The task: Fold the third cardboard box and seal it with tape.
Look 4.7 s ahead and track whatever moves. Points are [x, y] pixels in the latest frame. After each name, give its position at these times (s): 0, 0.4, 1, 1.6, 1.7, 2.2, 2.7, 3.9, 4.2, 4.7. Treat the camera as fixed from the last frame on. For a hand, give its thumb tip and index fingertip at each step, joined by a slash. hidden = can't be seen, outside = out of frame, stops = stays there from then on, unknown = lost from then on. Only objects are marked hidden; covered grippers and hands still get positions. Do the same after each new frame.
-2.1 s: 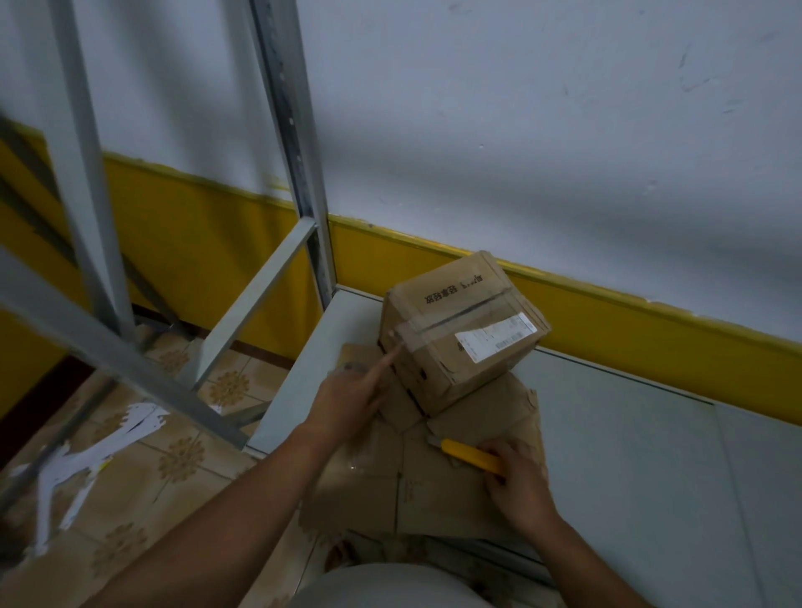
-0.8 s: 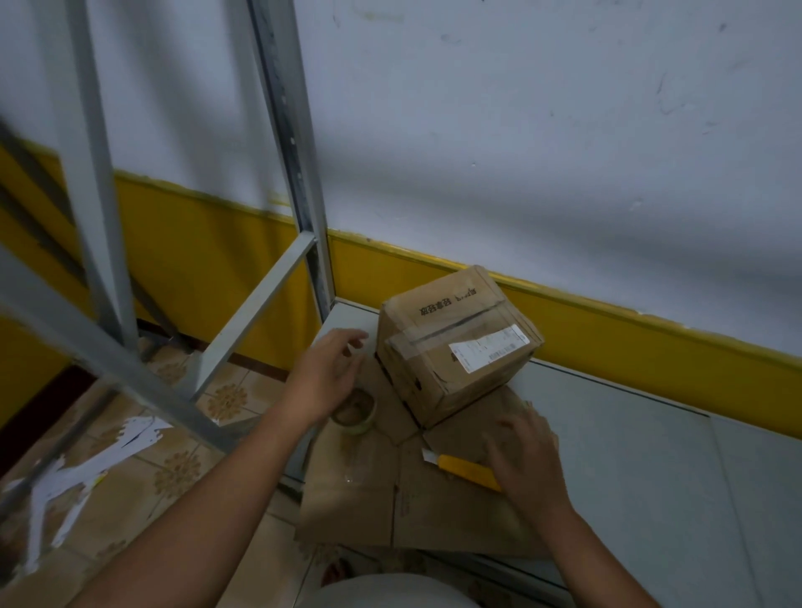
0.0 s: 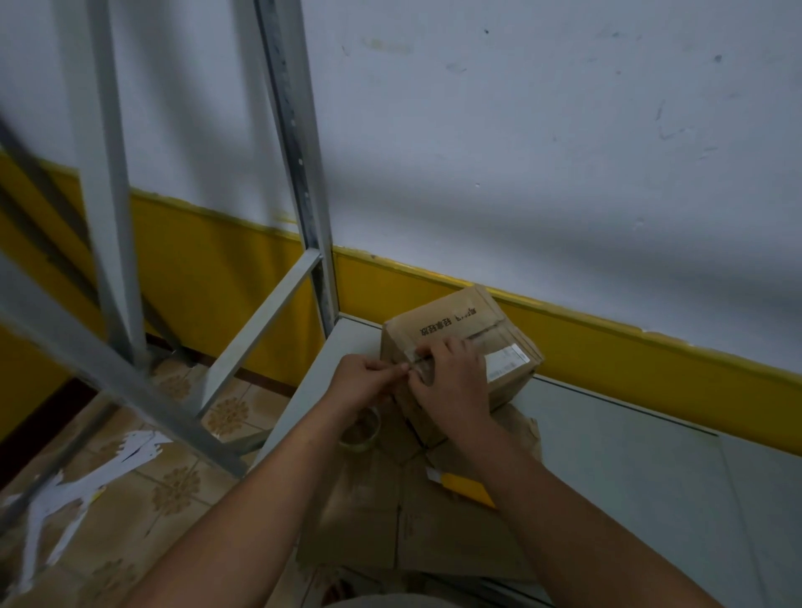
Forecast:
small cardboard box with white label: [459, 356] [460, 357] [462, 359] [468, 367] [468, 367] [480, 363] [480, 363] [480, 363] [479, 358] [468, 353]
roll of clear tape: [358, 429] [358, 429] [358, 429] [358, 429] [373, 452] [367, 421] [395, 369] [384, 401] [388, 397] [398, 406]
left hand: [408, 368]/[404, 374] [408, 366]/[404, 368] [395, 367]/[402, 327] [392, 403]/[381, 380] [390, 447]/[380, 424] [366, 451]/[368, 440] [396, 407]/[397, 395] [442, 392]/[416, 339] [446, 386]/[415, 339] [442, 381]/[417, 348]
right hand: [411, 369]/[420, 353] [413, 373]/[419, 356] [434, 398]/[430, 357] [444, 403]/[440, 361] [443, 406]/[440, 362] [416, 425]/[415, 397] [428, 385]/[434, 356] [492, 397]/[484, 397] [493, 389]/[486, 388] [493, 369]/[484, 372]

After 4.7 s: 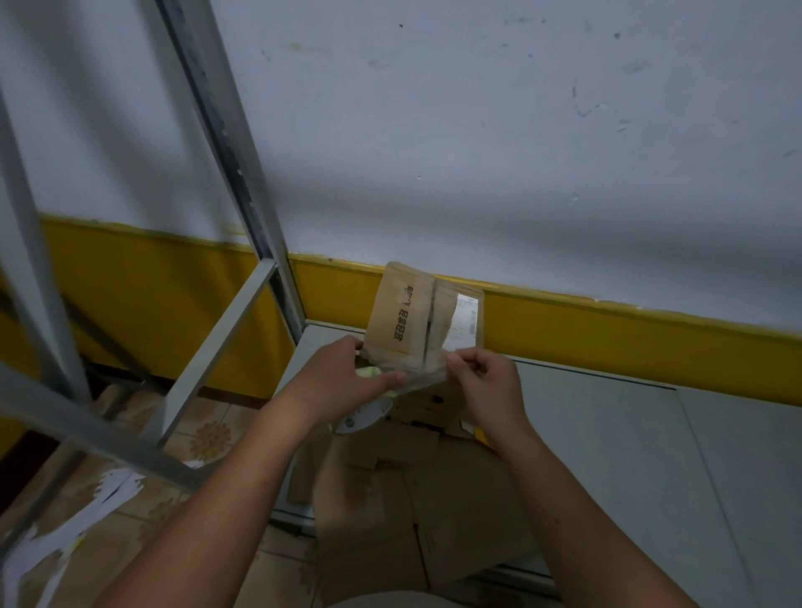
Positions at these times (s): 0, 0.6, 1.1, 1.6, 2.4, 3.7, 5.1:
small cardboard box with white label: [424, 342] [394, 346] [394, 346] [394, 346] [394, 346] [398, 344] [384, 329]
roll of clear tape: [361, 404] [342, 394] [339, 404] [288, 396] [282, 352] [313, 364] [326, 409]
left hand: [403, 373]/[378, 344] [371, 372]/[342, 347] [350, 375]/[321, 404] [318, 369]/[271, 391] [316, 339]/[278, 330] [335, 354]/[345, 336] [350, 374]/[357, 342]
right hand: [453, 354]/[445, 359] [428, 355]/[422, 357] [458, 343]/[451, 343] [483, 332]/[476, 340] [458, 351]/[456, 356] [453, 357]/[453, 360] [491, 342]/[487, 347]

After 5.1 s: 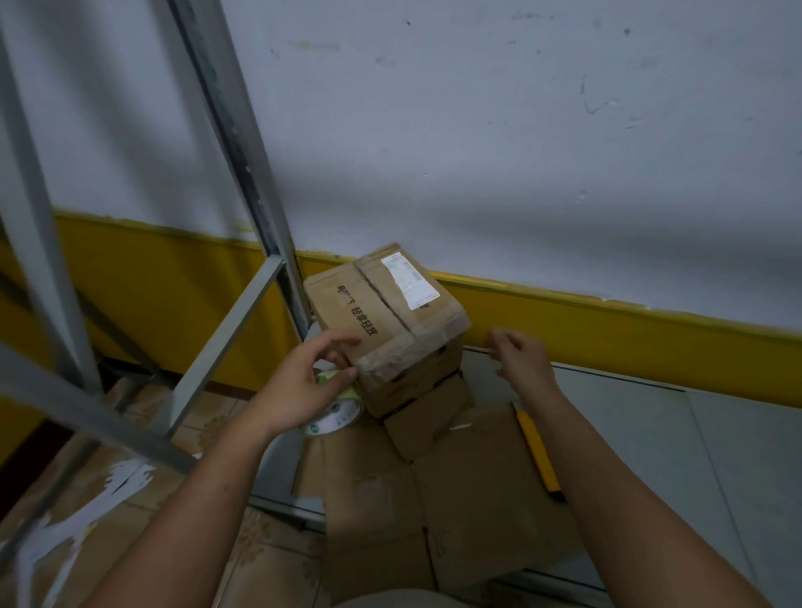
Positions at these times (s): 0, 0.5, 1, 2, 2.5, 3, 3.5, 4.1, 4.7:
small cardboard box with white label: [388, 326] [394, 329] [404, 340] [403, 342] stops
yellow utility knife: [538, 451] [536, 435] [477, 429] [430, 441] [422, 437] [446, 413] [391, 336] [399, 331] [441, 429]
roll of clear tape: [330, 404] [345, 406] [381, 442] [389, 449] [389, 451] [388, 453] [390, 462] [383, 470] [376, 483]
left hand: [354, 370]/[362, 338] [364, 372]/[373, 335] [408, 431]/[402, 371] [413, 440]/[401, 377] [409, 439]/[399, 380] [409, 441]/[393, 384] [408, 443]/[381, 415] [411, 442]/[384, 415] [408, 447]/[381, 383]
right hand: [496, 340]/[492, 345] [536, 452]/[538, 458] [490, 447]/[473, 444] [441, 451]/[437, 459] [433, 447]/[432, 445] [449, 416]/[442, 412] [401, 347]/[406, 351] [409, 342]/[414, 349] [452, 449]/[461, 467]

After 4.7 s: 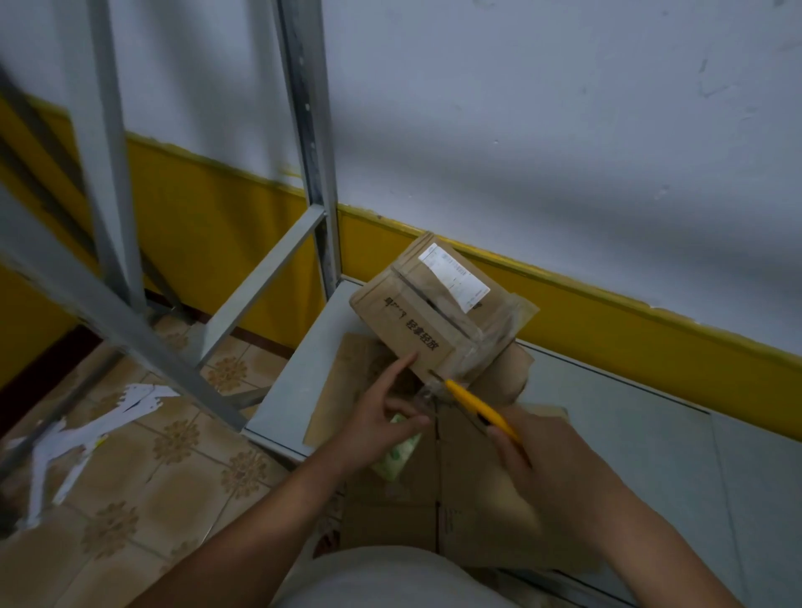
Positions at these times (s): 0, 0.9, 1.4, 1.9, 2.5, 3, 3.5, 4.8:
yellow utility knife: [481, 409] [442, 426] [493, 457] [497, 458] [503, 468] stops
roll of clear tape: [396, 449] [400, 451] [390, 449] [400, 443] [352, 403] [354, 403] [359, 399] [380, 413]
left hand: [432, 420]/[413, 352] [429, 423]/[417, 354] [423, 422]/[406, 350] [426, 421]/[413, 350] [381, 415]/[401, 371] [367, 422]/[399, 406] [377, 424]/[419, 403] [449, 354]/[415, 334]
right hand: [484, 430]/[490, 449] [461, 439]/[461, 437] [501, 471]/[502, 476] [513, 449]/[509, 422] [454, 363]/[457, 332] [454, 362]/[457, 334] [456, 364]/[460, 334] [522, 289]/[517, 281]

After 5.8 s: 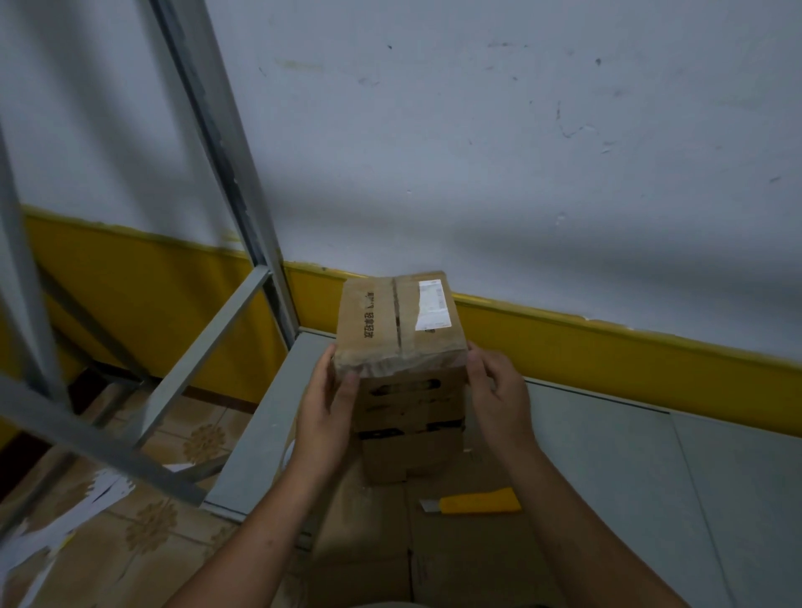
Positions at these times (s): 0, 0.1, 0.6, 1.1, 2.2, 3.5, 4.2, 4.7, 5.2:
small cardboard box with white label: [401, 353] [402, 354] [405, 356] [408, 355] [410, 358] [427, 367] [418, 351] [445, 336] [447, 358]
left hand: [356, 367]/[345, 338] [353, 363]/[343, 342] [352, 376]/[343, 348] [346, 372]/[346, 380] [349, 381]/[343, 361] [403, 380]/[404, 365] [366, 337]/[358, 329] [349, 285]/[354, 290] [406, 336]/[386, 307]
right hand: [470, 355]/[465, 340] [464, 353]/[465, 340] [465, 370]/[473, 344] [478, 374]/[482, 359] [472, 383]/[475, 365] [436, 384]/[433, 375] [482, 355]/[492, 342] [485, 355]/[524, 290] [482, 385]/[529, 342]

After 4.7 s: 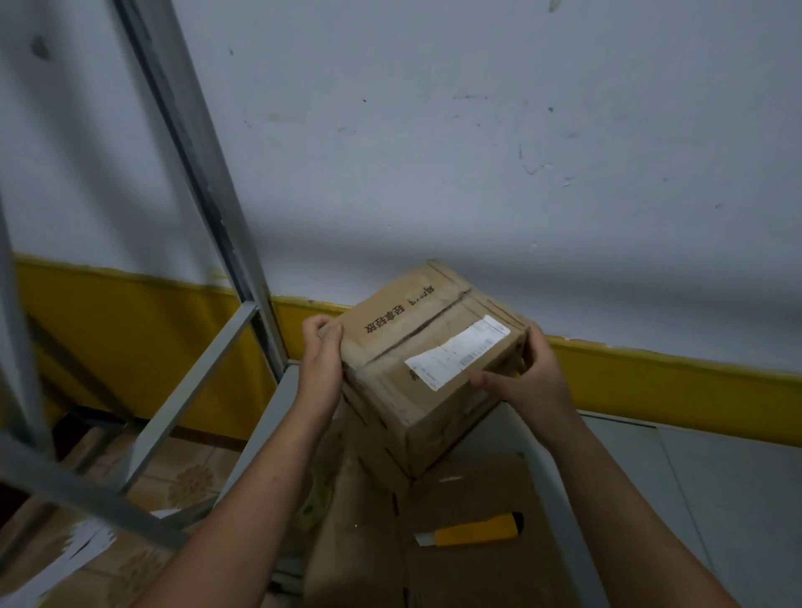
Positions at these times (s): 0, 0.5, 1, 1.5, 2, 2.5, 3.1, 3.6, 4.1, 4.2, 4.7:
small cardboard box with white label: [429, 364] [431, 386] [406, 374] [426, 388] [423, 389] [424, 384] [369, 399] [382, 392] [400, 379] [399, 376] [448, 387]
roll of clear tape: [313, 504] [313, 504] [313, 504] [313, 504] [313, 504] [313, 504] [319, 487] [316, 481] [295, 489] stops
left hand: [334, 319]/[339, 322] [389, 367]/[370, 339] [350, 341]/[340, 312] [360, 322]/[360, 320] [378, 372]/[365, 345] [351, 366]/[352, 356] [351, 500]/[329, 450] [348, 484]/[335, 417] [380, 464]/[344, 412] [383, 454]/[344, 408] [365, 450]/[380, 407]
right hand: [467, 381]/[501, 316] [465, 410]/[509, 366] [463, 402]/[512, 338] [433, 422]/[487, 357] [441, 430]/[484, 376] [449, 431]/[502, 374] [408, 454]/[443, 386] [421, 434]/[444, 383] [437, 452]/[456, 404] [446, 452]/[459, 405] [511, 481]/[490, 450]

